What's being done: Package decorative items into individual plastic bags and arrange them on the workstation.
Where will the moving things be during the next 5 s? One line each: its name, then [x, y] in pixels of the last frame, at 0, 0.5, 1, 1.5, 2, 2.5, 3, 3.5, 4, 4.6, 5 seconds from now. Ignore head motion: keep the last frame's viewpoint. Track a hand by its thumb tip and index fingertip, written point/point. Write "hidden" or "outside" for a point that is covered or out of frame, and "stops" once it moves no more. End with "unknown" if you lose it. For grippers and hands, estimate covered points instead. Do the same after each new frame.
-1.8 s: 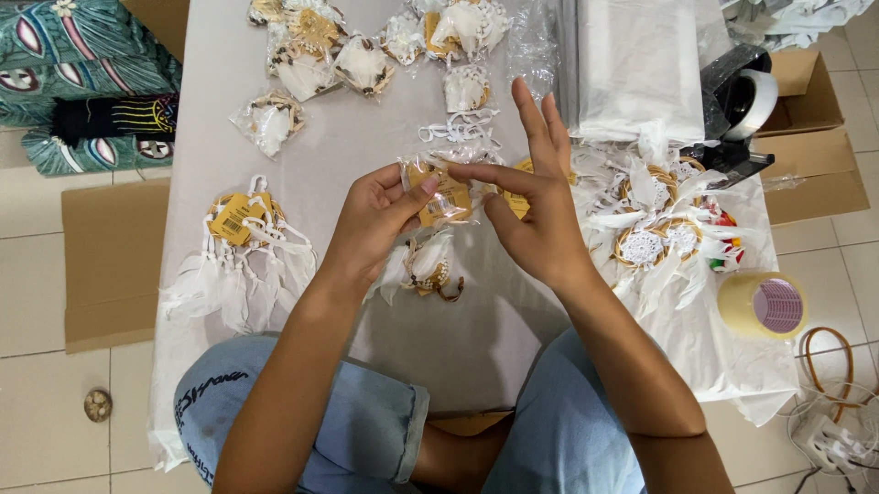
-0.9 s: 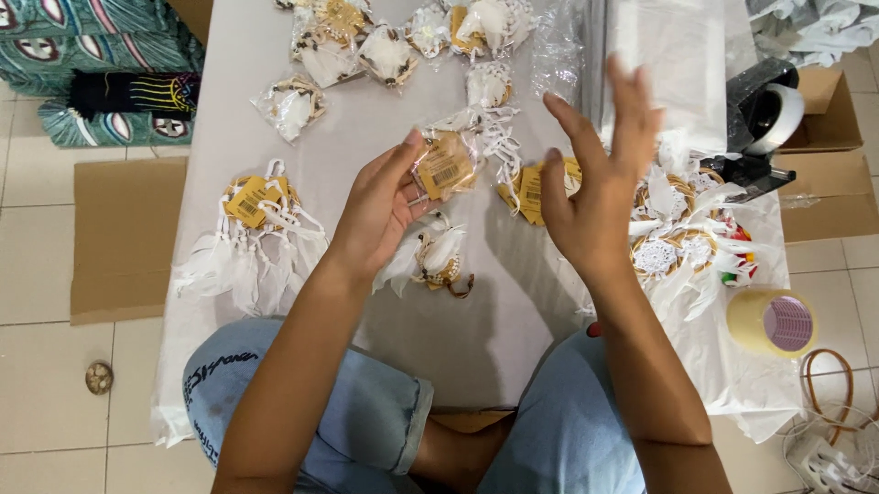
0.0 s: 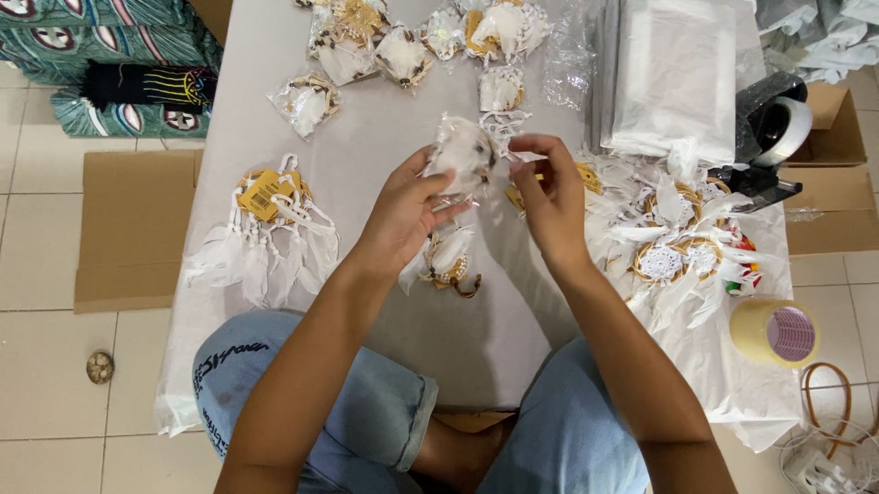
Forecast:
bagged dreamcatcher with yellow tag: [464, 156] [473, 182] [398, 91] [394, 87] [390, 82] stops
white feather dreamcatcher with yellow tag and brown loop: [446, 261] [446, 261] [446, 261] [465, 251] [464, 217] [485, 216] [491, 207] [507, 208] [537, 190] [542, 194] [529, 213]
left hand: [453, 175]/[448, 145] [421, 151]/[409, 125] [313, 118]/[319, 91] [314, 113]/[313, 87] [374, 122]/[376, 105] [483, 210]/[491, 188] [479, 197]/[485, 178] [497, 205]/[497, 182] [509, 226]/[503, 237] [481, 246]/[470, 260] [497, 196]/[502, 191]
right hand: [520, 166]/[514, 144] [506, 183]/[506, 168] [488, 156]/[500, 124] [467, 284]/[475, 273] [472, 231]/[471, 231] [499, 207]/[489, 199] [504, 191]/[505, 181] [500, 197]/[509, 178] [533, 175]/[544, 169] [536, 177]/[545, 170] [511, 192]/[525, 178]

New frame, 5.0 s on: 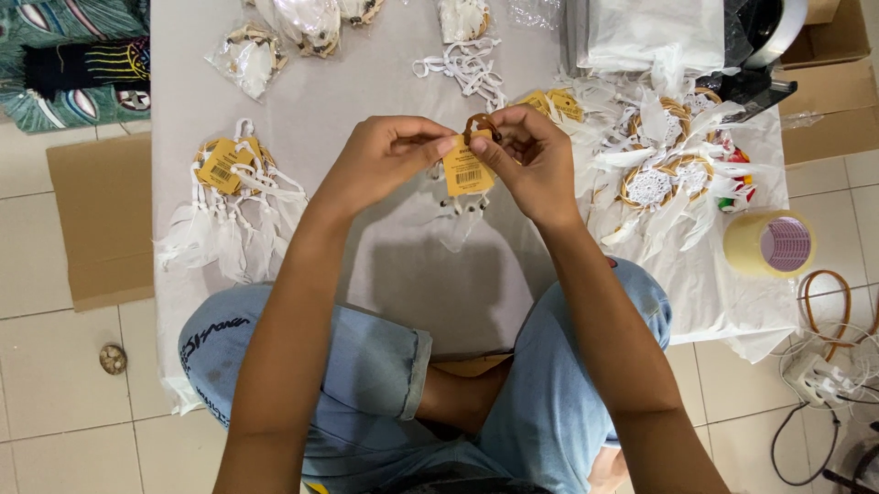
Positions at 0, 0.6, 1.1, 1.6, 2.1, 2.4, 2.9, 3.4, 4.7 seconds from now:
white feather dreamcatcher with yellow tag and brown loop: [466, 169] [466, 173] [466, 181] [460, 185] [463, 187] [456, 178] [453, 171] [464, 137] [429, 167]
left hand: [452, 148]/[459, 143] [455, 159]/[459, 140] [468, 171]/[469, 154] [468, 171]/[472, 160] [470, 168]/[474, 161] [458, 157]/[459, 143] [445, 161]/[444, 131] [418, 120]/[419, 128] [427, 119]/[439, 113]
right hand: [472, 141]/[485, 124] [472, 131]/[475, 119] [479, 131]/[475, 127] [489, 123]/[485, 126] [501, 114]/[512, 88] [474, 133]/[462, 126] [456, 162]/[459, 143] [483, 130]/[491, 127] [445, 171]/[452, 163]

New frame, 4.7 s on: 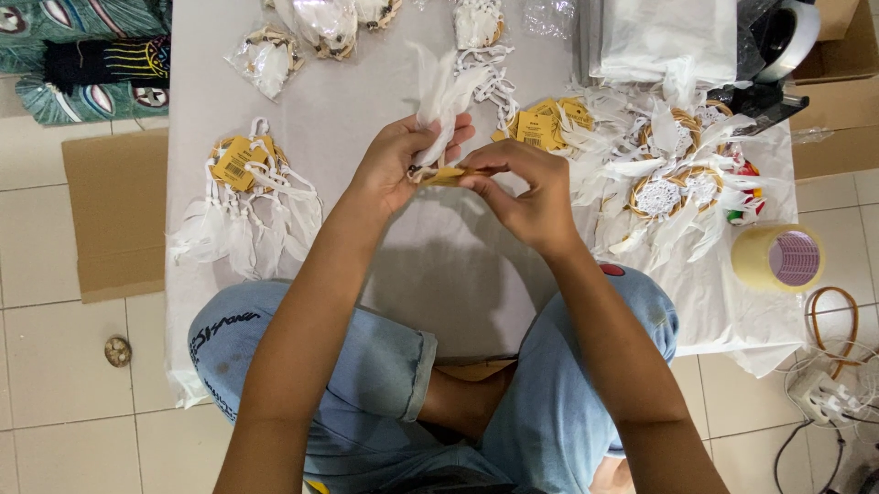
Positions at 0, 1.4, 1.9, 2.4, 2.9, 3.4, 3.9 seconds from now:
white feather dreamcatcher with yellow tag and brown loop: [442, 170] [460, 171] [472, 159] [475, 152] [481, 151] [478, 158] [476, 169]
left hand: [441, 123]/[451, 117] [442, 106]/[453, 117] [466, 120]/[508, 104] [424, 97]/[495, 110] [481, 117]/[508, 114] [462, 121]/[466, 119] [472, 139]/[456, 123]
right hand: [458, 174]/[465, 167] [470, 159]/[477, 143] [494, 147]/[498, 141] [488, 137]/[498, 139] [493, 135]/[506, 118] [489, 143]/[500, 130] [483, 156]/[487, 141]

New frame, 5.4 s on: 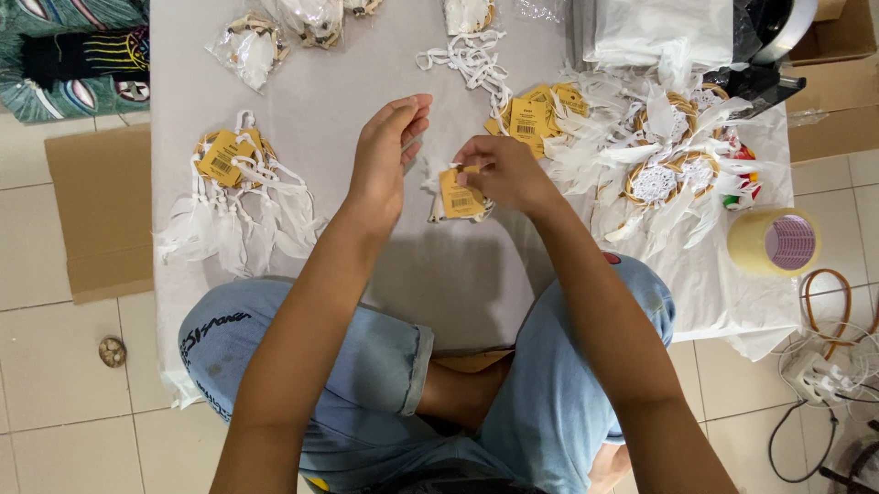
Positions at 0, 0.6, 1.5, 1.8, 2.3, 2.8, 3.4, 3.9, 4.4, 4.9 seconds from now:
white feather dreamcatcher with yellow tag and brown loop: [460, 193] [447, 170] stops
small clear plastic bag: hidden hidden outside outside outside outside [466, 66] [463, 59] [453, 80] [472, 129]
left hand: [415, 103]/[428, 100] [384, 92]/[391, 81] [384, 92]/[395, 78] [388, 95]/[395, 82] [394, 93]/[403, 83] [402, 91]/[413, 81] [409, 71]/[402, 60] [408, 70]/[376, 42] [416, 64]/[410, 59] [443, 91]/[446, 97]
right hand: [458, 178]/[460, 163] [455, 150]/[459, 131] [507, 47]/[522, 8] [507, 54]/outside [518, 59]/[515, 42] outside [516, 70]/[521, 48] [509, 74]/[512, 60] [516, 79]/[519, 36] [490, 83]/[492, 74]

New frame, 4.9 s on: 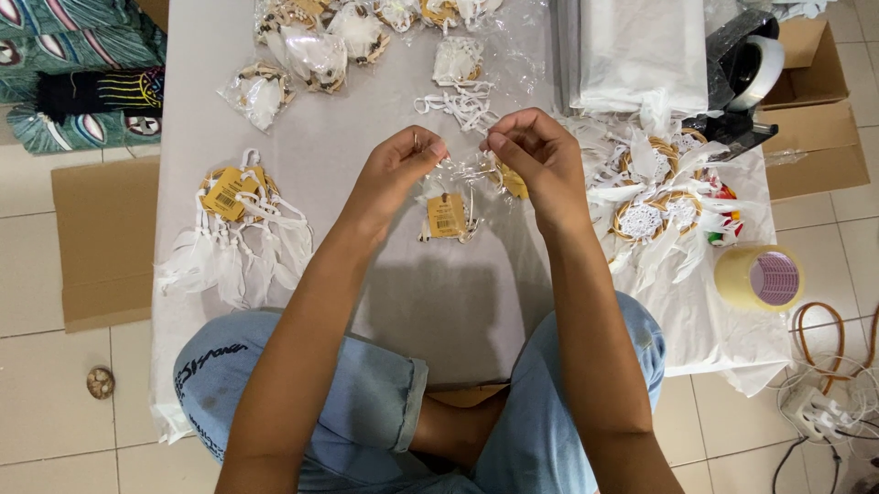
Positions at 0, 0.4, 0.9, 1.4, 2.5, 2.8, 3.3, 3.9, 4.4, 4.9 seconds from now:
small clear plastic bag: [472, 181] [473, 185] [465, 179] [474, 193] [449, 189] [445, 190] [450, 185] [452, 179] [454, 181] [456, 189]
left hand: [445, 146]/[448, 150] [442, 144]/[442, 138] [443, 149]/[438, 124] [447, 154]/[456, 142] [435, 128]/[437, 147] [431, 125]/[439, 139] [450, 141]/[449, 137] [443, 167]/[451, 138] [435, 164]/[447, 135] [434, 164]/[445, 146]
right hand: [489, 140]/[491, 132] [493, 129]/[490, 129] [490, 139]/[492, 123] [485, 144]/[484, 131] [467, 146]/[474, 141] [463, 147]/[471, 144] [467, 143]/[473, 136] [464, 147]/[473, 129] [460, 154]/[462, 133] [472, 156]/[460, 147]

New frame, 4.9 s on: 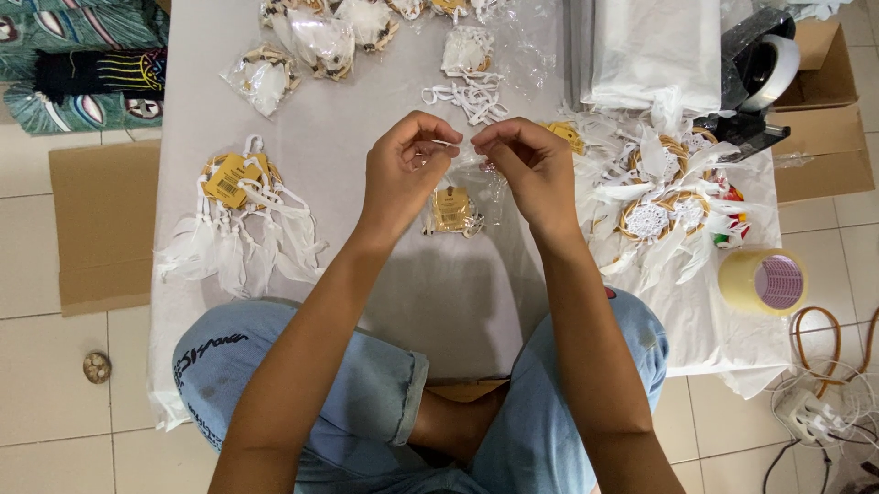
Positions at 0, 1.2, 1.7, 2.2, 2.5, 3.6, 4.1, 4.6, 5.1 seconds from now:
small clear plastic bag: [467, 181] [448, 160] [454, 160] [464, 167] [464, 166] [465, 168] [467, 168] [466, 163] [459, 172]
left hand: [445, 155]/[457, 137] [452, 162]/[438, 127] [450, 148]/[449, 144] [451, 146]/[446, 134] [454, 149]/[454, 137] [459, 157]/[462, 140] [459, 157]/[464, 141] [466, 200]/[478, 117] [455, 190]/[467, 140]
right hand: [483, 148]/[473, 139] [470, 167]/[462, 152] [467, 155]/[458, 143] [480, 154]/[473, 141] [478, 163]/[468, 139] [479, 165]/[470, 147] [474, 174]/[477, 147] [456, 189]/[463, 132] [466, 178]/[462, 165]

